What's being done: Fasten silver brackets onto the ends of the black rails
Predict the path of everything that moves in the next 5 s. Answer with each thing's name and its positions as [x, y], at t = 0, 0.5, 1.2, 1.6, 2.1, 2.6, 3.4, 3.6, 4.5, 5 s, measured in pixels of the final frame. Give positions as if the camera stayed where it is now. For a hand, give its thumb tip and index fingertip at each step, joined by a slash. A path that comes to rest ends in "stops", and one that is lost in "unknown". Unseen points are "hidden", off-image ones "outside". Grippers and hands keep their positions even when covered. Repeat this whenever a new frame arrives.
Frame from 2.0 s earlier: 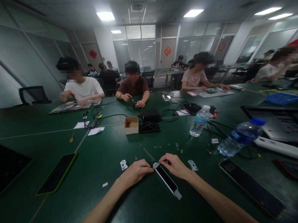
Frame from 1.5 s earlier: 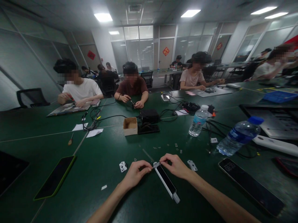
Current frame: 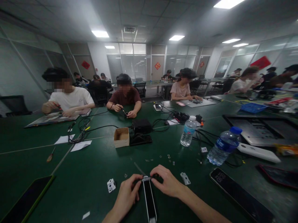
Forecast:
left hand: [143, 180]/[143, 179] [142, 182]/[142, 180] [141, 184]/[143, 182] [140, 185]/[143, 181] [140, 185]/[143, 182] [139, 182]/[141, 178] [145, 183]/[143, 187] [143, 183]/[139, 185] [140, 183]/[141, 184] [142, 182]/[142, 184]
right hand: [153, 179]/[151, 177] [167, 156]/[165, 155] [169, 157]/[166, 153] [168, 158]/[165, 153] [167, 158]/[169, 158] [167, 159]/[168, 160] [146, 187]/[146, 185] [145, 183]/[147, 181] [156, 180]/[154, 181] [156, 180]/[153, 182]

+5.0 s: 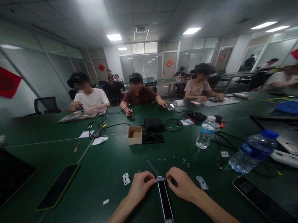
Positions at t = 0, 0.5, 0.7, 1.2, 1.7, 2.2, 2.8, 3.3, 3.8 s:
right hand: [169, 179]/[167, 180] [169, 179]/[167, 181] [170, 180]/[167, 181] [187, 158]/[186, 158] [184, 161]/[185, 158] [185, 160]/[185, 158] [185, 162]/[185, 162] [176, 167]/[174, 166] [152, 182]/[156, 176]

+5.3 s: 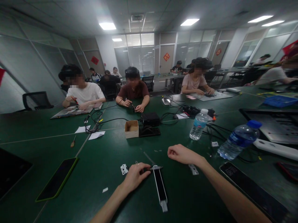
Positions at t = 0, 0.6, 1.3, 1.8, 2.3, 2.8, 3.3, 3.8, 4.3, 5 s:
left hand: [150, 172]/[152, 168] [149, 170]/[150, 166] [147, 167]/[149, 164] [154, 167]/[152, 169] [149, 169]/[151, 167] [149, 170]/[151, 171] stops
right hand: [170, 156]/[169, 158] [181, 148]/[180, 149] [178, 153]/[178, 153] [153, 169]/[153, 167] [156, 165]/[158, 162] [164, 169]/[163, 169] [164, 169]/[162, 169] [171, 151]/[168, 148] [173, 150]/[171, 152] [173, 154]/[169, 148]

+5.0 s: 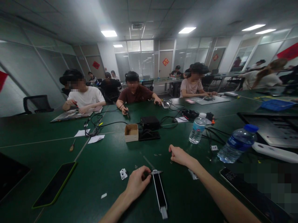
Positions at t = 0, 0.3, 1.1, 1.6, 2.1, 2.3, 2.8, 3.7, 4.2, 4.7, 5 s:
left hand: [150, 176]/[151, 174] [150, 176]/[151, 174] [150, 177]/[151, 174] [148, 168]/[148, 168] [155, 175]/[153, 178] [155, 178]/[153, 178] [146, 174]/[149, 173] [150, 175]/[153, 173] stops
right hand: [173, 158]/[169, 153] [174, 158]/[171, 155] [173, 158]/[171, 154] [165, 167]/[161, 160] [154, 178]/[154, 172] [152, 179]/[154, 173] [165, 172]/[164, 171] [164, 172]/[163, 174] stops

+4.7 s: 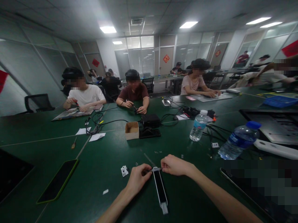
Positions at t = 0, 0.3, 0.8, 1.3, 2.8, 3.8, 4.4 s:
silver hinge bracket: [124, 171] [124, 171] [124, 171] [125, 168] [147, 174] [149, 174] [146, 173]
silver hinge bracket: [194, 171] [194, 171] [194, 171] [196, 172] [165, 170] [164, 171] [162, 169]
left hand: [151, 172]/[153, 170] [151, 172]/[153, 171] [152, 171]/[154, 169] [130, 172]/[132, 162] [148, 173]/[151, 172] [149, 173]/[150, 173] [141, 169]/[142, 166]
right hand: [165, 170]/[164, 171] [164, 170]/[164, 172] [185, 154]/[183, 152] [193, 167]/[196, 165] [166, 171]/[162, 171] [163, 172]/[163, 170] [164, 168]/[163, 168]

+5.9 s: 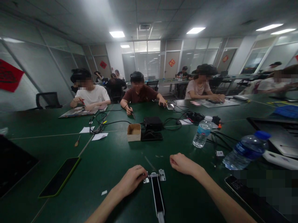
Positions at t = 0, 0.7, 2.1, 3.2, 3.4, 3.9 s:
right hand: [173, 165]/[172, 167] [164, 177]/[160, 177] [161, 177]/[160, 175] [161, 178]/[160, 175] [161, 178]/[160, 175] [166, 172]/[164, 169]

